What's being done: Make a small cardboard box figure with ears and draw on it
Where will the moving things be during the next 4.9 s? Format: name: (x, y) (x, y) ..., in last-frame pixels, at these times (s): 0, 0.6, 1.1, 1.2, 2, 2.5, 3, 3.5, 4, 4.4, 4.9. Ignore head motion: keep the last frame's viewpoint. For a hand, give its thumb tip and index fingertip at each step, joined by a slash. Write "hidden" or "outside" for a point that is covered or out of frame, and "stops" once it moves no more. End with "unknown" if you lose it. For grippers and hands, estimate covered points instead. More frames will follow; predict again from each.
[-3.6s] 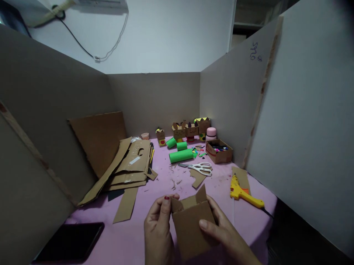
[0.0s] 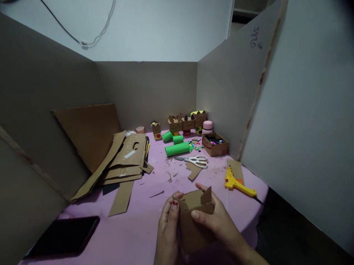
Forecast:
small cardboard box with pointed ears: (196, 219) (197, 220) (197, 220) (197, 219) (197, 219) (197, 219) (197, 217) (195, 219) (192, 218) (190, 219) (189, 221)
left hand: (175, 199)/(179, 193) (176, 199)/(179, 194) (177, 199)/(178, 193) (175, 200)/(178, 193) (179, 206)/(173, 194) (168, 208)/(169, 191) (187, 221)/(168, 192) (181, 210)/(167, 191) (179, 207)/(171, 194) (180, 210)/(172, 197) (172, 199)/(175, 201)
right hand: (193, 213)/(197, 185) (192, 213)/(199, 184) (192, 214)/(199, 183) (192, 213)/(199, 184) (194, 213)/(198, 186) (195, 213)/(198, 184) (199, 218)/(198, 183) (193, 209)/(194, 188) (188, 206)/(190, 193) (187, 207)/(190, 192) (185, 211)/(193, 190)

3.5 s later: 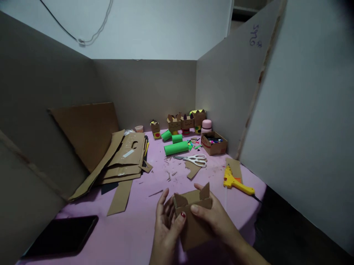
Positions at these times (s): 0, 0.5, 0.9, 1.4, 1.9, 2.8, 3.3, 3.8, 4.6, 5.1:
small cardboard box with pointed ears: (194, 217) (191, 217) (190, 217) (188, 220) (192, 214) (192, 211) (182, 208) (167, 167) stops
left hand: (180, 209)/(167, 190) (178, 205)/(170, 193) (179, 208)/(172, 196) (172, 198)/(175, 199) (186, 200)/(194, 196) (180, 205)/(167, 183) (177, 201)/(172, 185) (166, 172)/(157, 156) (158, 167)/(161, 165) (159, 168)/(163, 168)
right hand: (193, 207)/(193, 186) (188, 204)/(189, 191) (186, 205)/(189, 191) (184, 210)/(192, 189) (179, 216)/(191, 188) (192, 205)/(198, 180) (188, 204)/(190, 179) (172, 174)/(172, 154) (176, 160)/(173, 160) (176, 161)/(173, 164)

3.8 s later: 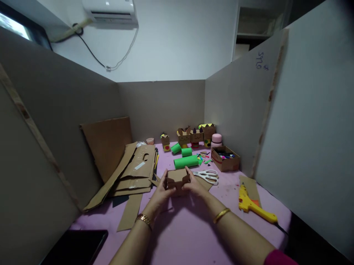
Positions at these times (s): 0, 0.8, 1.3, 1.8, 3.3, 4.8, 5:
left hand: (178, 187)/(169, 169) (170, 181)/(173, 179) (171, 181)/(174, 182) (178, 189)/(168, 170) (176, 196)/(168, 174) (172, 189)/(168, 176) (172, 188)/(168, 176)
right hand: (184, 189)/(183, 167) (188, 174)/(184, 174) (188, 175)/(184, 178) (181, 191)/(187, 169) (181, 193)/(185, 171) (183, 189)/(185, 174) (183, 189)/(185, 174)

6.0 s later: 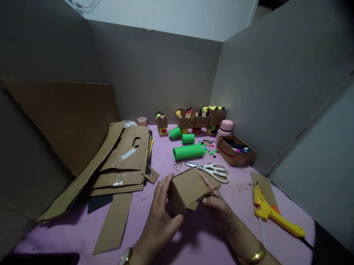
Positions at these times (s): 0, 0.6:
small cardboard box with pointed ears: (190, 191) (174, 181)
left hand: (175, 210)/(171, 175) (176, 185)/(157, 165)
right hand: (202, 202)/(195, 171) (224, 191)/(221, 175)

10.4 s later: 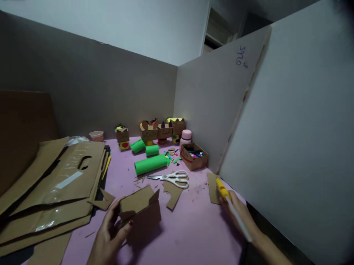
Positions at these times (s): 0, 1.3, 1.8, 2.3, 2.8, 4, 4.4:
small cardboard box with pointed ears: (141, 214) (144, 227) (147, 230) (147, 229) (149, 230) (152, 222) (152, 223)
left hand: (130, 214)/(120, 199) (130, 222)/(136, 205) (134, 223)/(138, 207) (134, 222)/(138, 207) (137, 226)/(137, 209) (146, 250)/(135, 205) (145, 248)/(135, 206)

